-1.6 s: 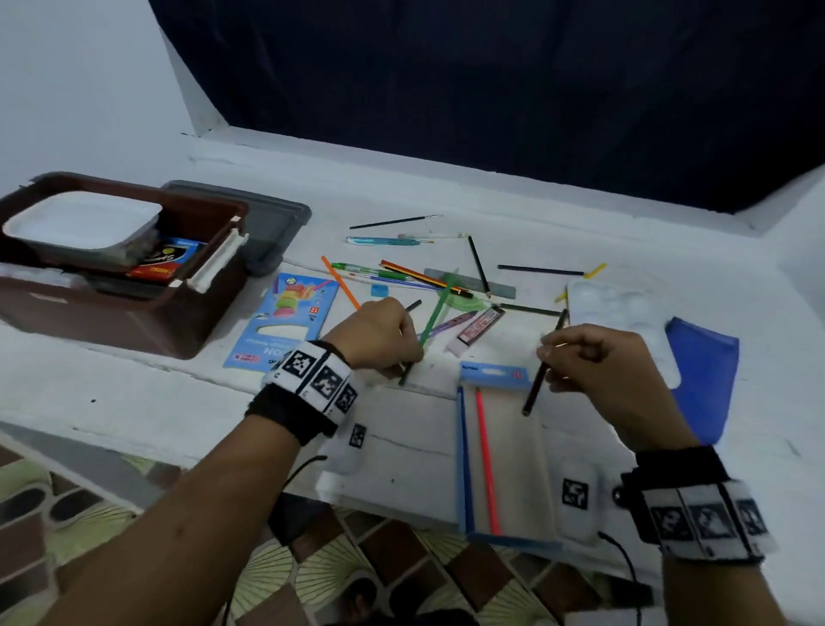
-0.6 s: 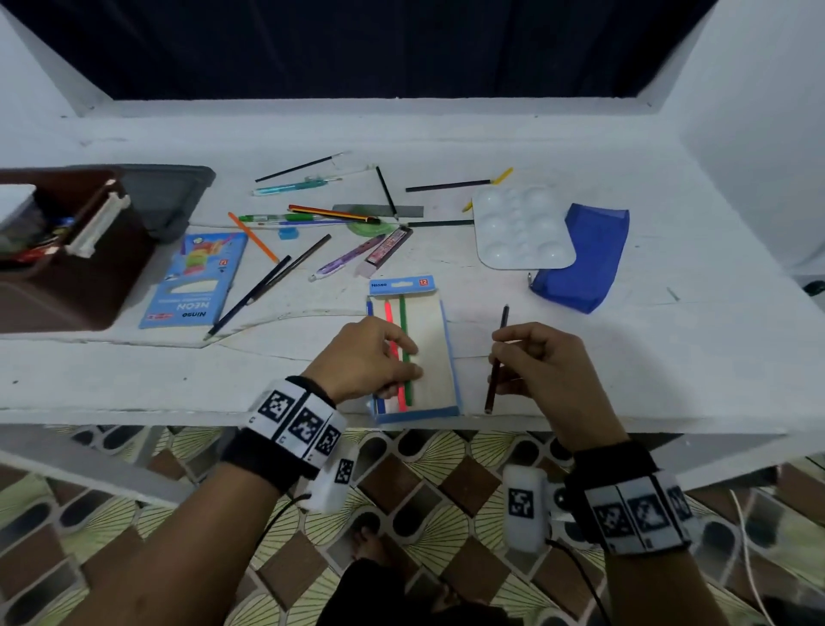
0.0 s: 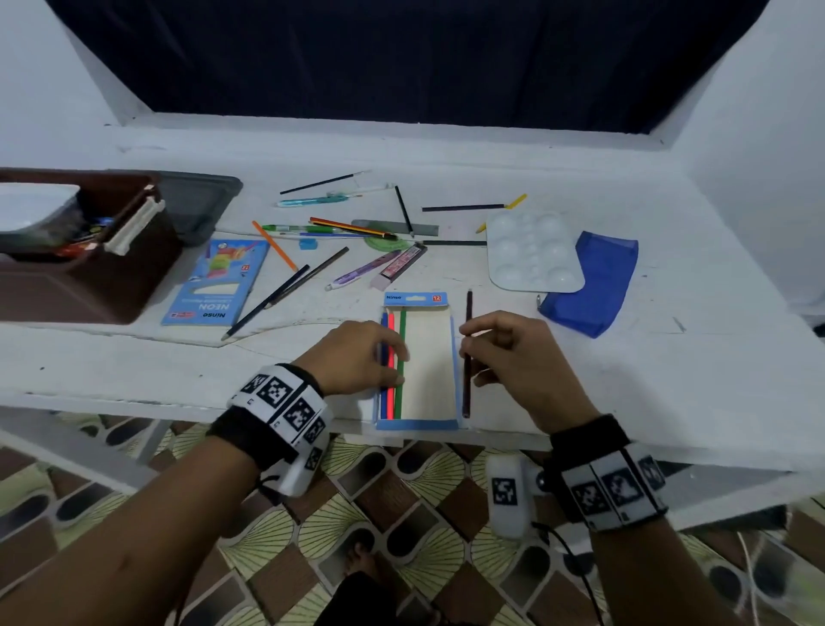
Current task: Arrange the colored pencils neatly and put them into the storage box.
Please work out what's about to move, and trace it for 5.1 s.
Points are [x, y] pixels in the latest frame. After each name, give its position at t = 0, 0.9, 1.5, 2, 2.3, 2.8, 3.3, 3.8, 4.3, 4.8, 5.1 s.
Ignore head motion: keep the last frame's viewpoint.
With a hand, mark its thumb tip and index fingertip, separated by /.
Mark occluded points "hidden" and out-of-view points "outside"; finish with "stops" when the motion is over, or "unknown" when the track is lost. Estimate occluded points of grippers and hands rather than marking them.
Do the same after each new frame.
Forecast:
dark maroon colored pencil: [468, 354] [410, 365] [397, 370] stops
dark blue colored pencil: [266, 302] [266, 302] [266, 302] [266, 302] [250, 281] [247, 272] [297, 186] [402, 287] [412, 371] stops
brown colored pencil: [308, 276] [308, 276] [308, 276] [308, 276] [290, 286] [301, 276] [392, 193] [515, 301] [516, 376] stops
left hand: [404, 377]/[407, 358] [381, 359]/[370, 366] [383, 362]/[371, 364] [288, 296]/[292, 301] [258, 303]/[256, 304] [275, 293]/[258, 290] [325, 203]/[335, 204] [420, 279]/[419, 276] [418, 353]/[412, 324] [423, 346]/[416, 320] [427, 348]/[412, 325]
right hand: [469, 343]/[462, 338] [414, 356]/[413, 343] [401, 354]/[399, 353] [348, 287]/[353, 298] [313, 264]/[309, 272] [318, 261]/[312, 267] [397, 208]/[395, 203] [520, 302]/[518, 297] [522, 371]/[515, 368] stops

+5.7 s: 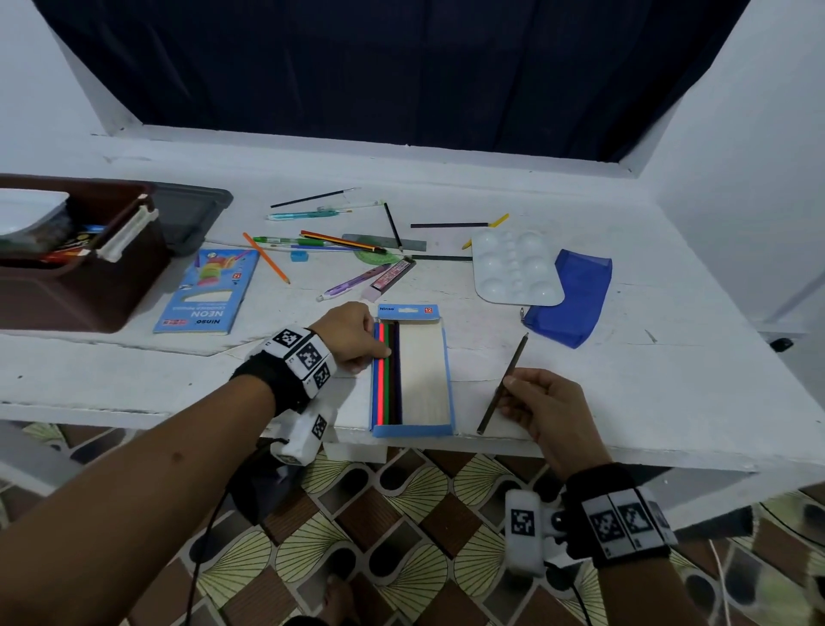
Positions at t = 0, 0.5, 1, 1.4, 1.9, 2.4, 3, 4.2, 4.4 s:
brown colored pencil: [503, 383] [502, 386] [423, 374] [412, 368] [402, 373] stops
orange colored pencil: [267, 258] [267, 258] [267, 258] [267, 258] [267, 258] [267, 258] [267, 258] [283, 201] [280, 199]
left hand: [387, 351]/[369, 339] [380, 357]/[359, 350] [384, 355]/[361, 350] [382, 358]/[361, 352] [382, 360]/[360, 353] [382, 355]/[357, 348] [324, 293]/[317, 303] [289, 200]/[293, 198] [290, 190]/[293, 191]
right hand: [508, 380]/[501, 379] [507, 383]/[501, 378] [422, 364]/[423, 368] [407, 362]/[420, 362] [405, 379]/[412, 375] [405, 376]/[415, 374] [371, 276]/[382, 289] [348, 241]/[355, 243] [352, 228]/[351, 228]

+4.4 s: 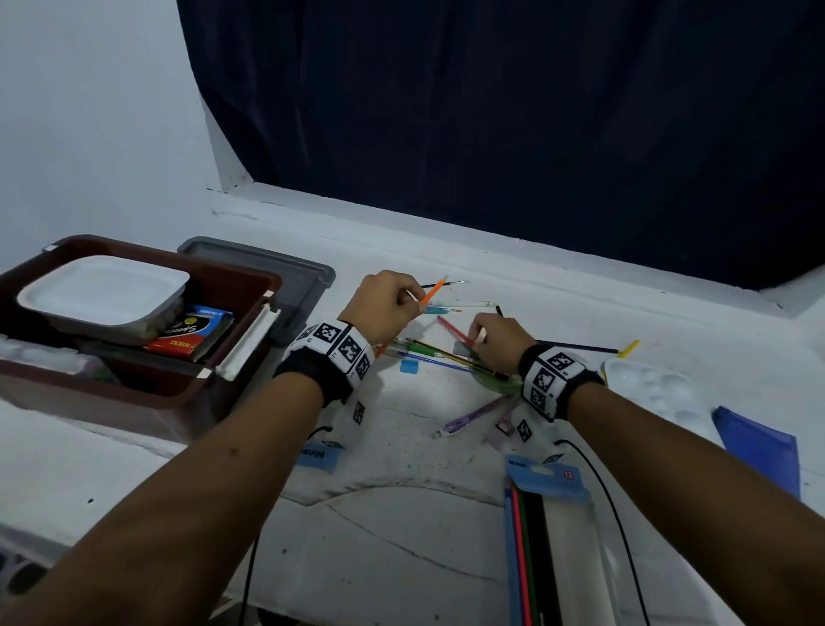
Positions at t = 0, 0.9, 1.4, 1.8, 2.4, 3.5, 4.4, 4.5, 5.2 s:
orange colored pencil: [412, 314] [547, 492] [554, 598] [565, 589] [542, 571] [549, 580] stops
red colored pencil: [462, 338] [682, 521] [657, 611] [653, 609] [644, 606] [575, 561] [555, 558] [553, 556] [535, 575]
left hand: [424, 303]/[427, 303] [572, 461]/[560, 461] [583, 577]/[572, 563] [593, 558]/[576, 553] [576, 547]/[552, 531] [514, 532]/[499, 537] [522, 532]/[497, 531] [520, 533]/[495, 527] [523, 419]/[515, 429]
right hand: [473, 344]/[472, 343] [705, 503]/[685, 511] [689, 596]/[678, 604] [693, 602]/[681, 604] [690, 602]/[675, 606] [579, 546]/[583, 547] [548, 561]/[572, 575] [549, 567]/[572, 575] [609, 460]/[620, 474]

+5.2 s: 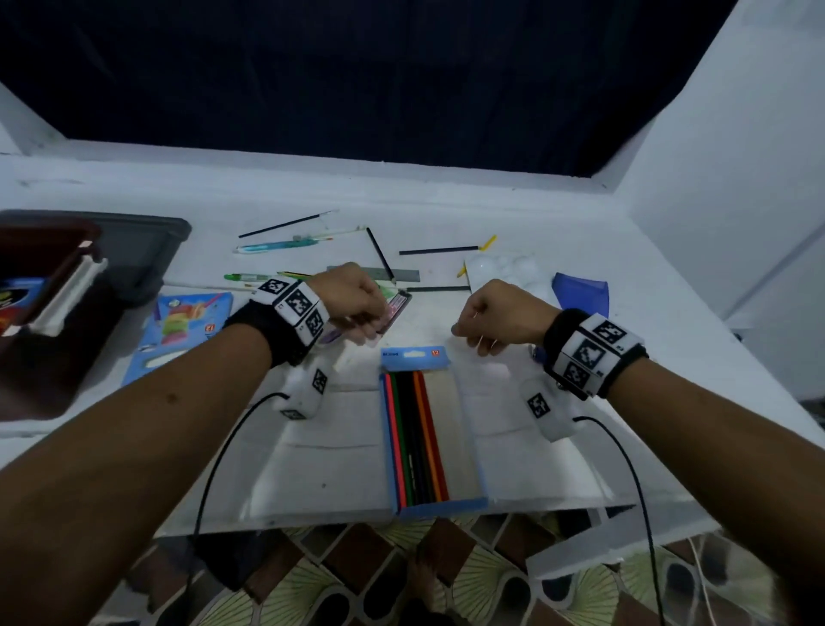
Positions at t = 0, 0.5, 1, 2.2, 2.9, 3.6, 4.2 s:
dark purple colored pencil: [440, 249] [440, 249] [454, 246] [429, 399] [443, 426] [443, 441] [441, 446]
yellow colored pencil: [478, 254] [474, 261] [466, 266] [524, 385] [532, 390] stops
left hand: [385, 314]/[381, 325] [417, 238]/[418, 246] [429, 246]/[424, 249] [435, 393]/[436, 392] [453, 406]/[447, 410] [452, 419]/[453, 419] [439, 426]/[441, 429]
right hand: [454, 327]/[467, 336] [495, 234]/[500, 240] [491, 246]/[485, 245] [524, 407]/[518, 417] [530, 415]/[525, 421] stops

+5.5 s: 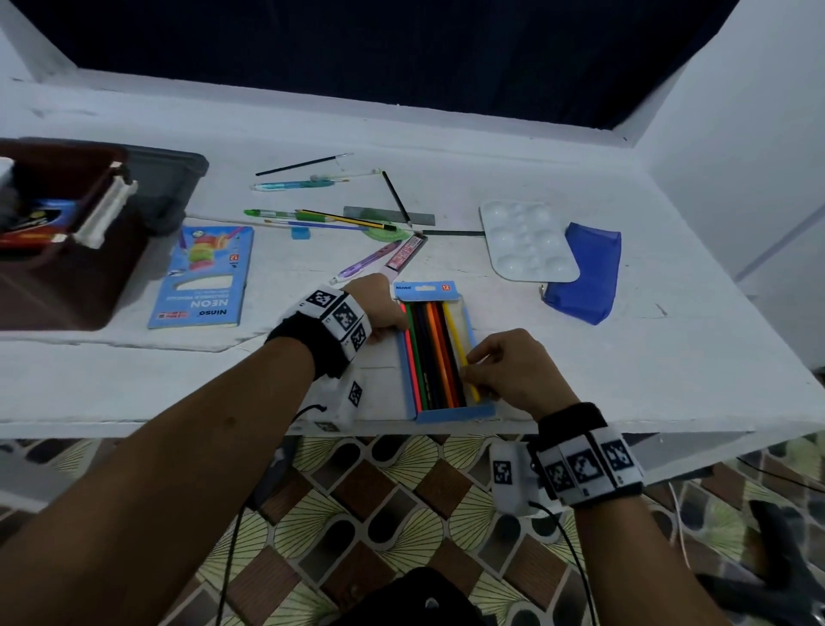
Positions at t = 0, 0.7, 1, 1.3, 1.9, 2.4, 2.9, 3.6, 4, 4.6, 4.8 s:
black colored pencil: [397, 198] [397, 198] [397, 198] [397, 198] [397, 198] [397, 198] [401, 202] [421, 173] [433, 210] [444, 347] [453, 367]
dark green colored pencil: [452, 232] [452, 232] [452, 232] [452, 232] [452, 232] [444, 230] [458, 203] [462, 203] [456, 219] [490, 356] [498, 370]
left hand: [407, 325]/[392, 318] [404, 324]/[389, 316] [404, 324]/[390, 310] [403, 326]/[391, 323] [387, 290]/[378, 304] [333, 216]/[337, 221] [392, 194]/[409, 197] [427, 167]/[433, 168] [441, 174]/[445, 167] [450, 316]/[443, 296] [463, 332]/[457, 303]
right hand: [460, 370]/[470, 365] [464, 374]/[463, 377] [460, 376]/[463, 377] [462, 373]/[465, 379] [438, 298]/[448, 306] [441, 226]/[437, 229] [449, 181]/[444, 186] [476, 169]/[470, 171] [469, 178]/[461, 180] [498, 316]/[489, 317] [511, 333]/[504, 332]

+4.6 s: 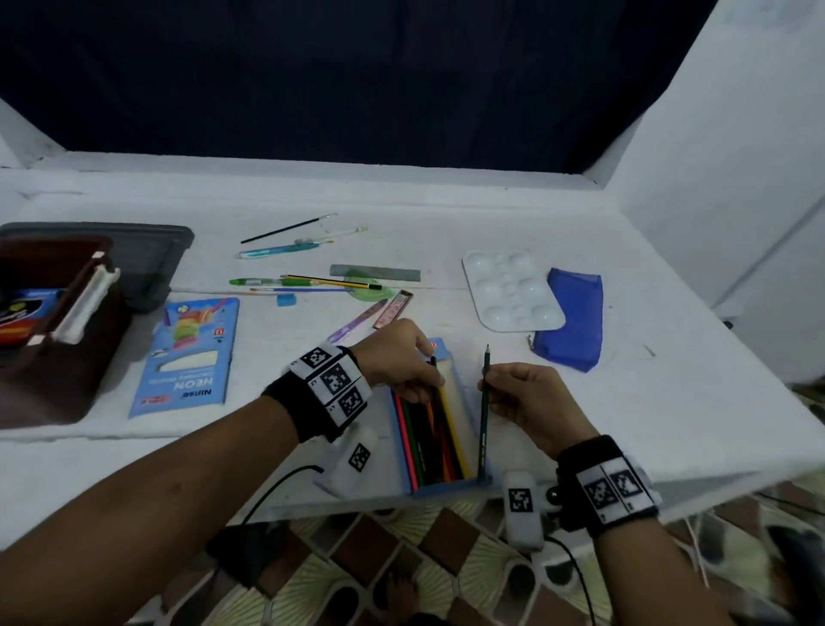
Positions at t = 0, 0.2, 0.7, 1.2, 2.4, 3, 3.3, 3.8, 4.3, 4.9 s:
black colored pencil: [436, 410] [447, 431] [451, 422] [461, 426] [459, 415] [459, 415] [459, 411] [462, 418] stops
dark green colored pencil: [483, 414] [493, 430] [499, 433] [490, 430] [492, 433] [492, 433] [493, 433] [492, 433] [492, 433] [493, 357]
left hand: [439, 380]/[431, 357] [454, 396]/[445, 365] [456, 385]/[445, 385] [453, 383]/[438, 379] [435, 359]/[432, 360] [431, 366]/[434, 345] [431, 355]/[434, 345] [416, 341]/[432, 336] [434, 354]/[447, 364] [435, 348]/[446, 360]
right hand: [488, 375]/[479, 376] [502, 392]/[495, 391] [506, 396]/[501, 396] [501, 393]/[497, 389] [501, 396]/[495, 392] [501, 395]/[494, 392] [500, 395]/[495, 391] [501, 395]/[494, 391] [501, 396]/[494, 391] [511, 332]/[512, 329]

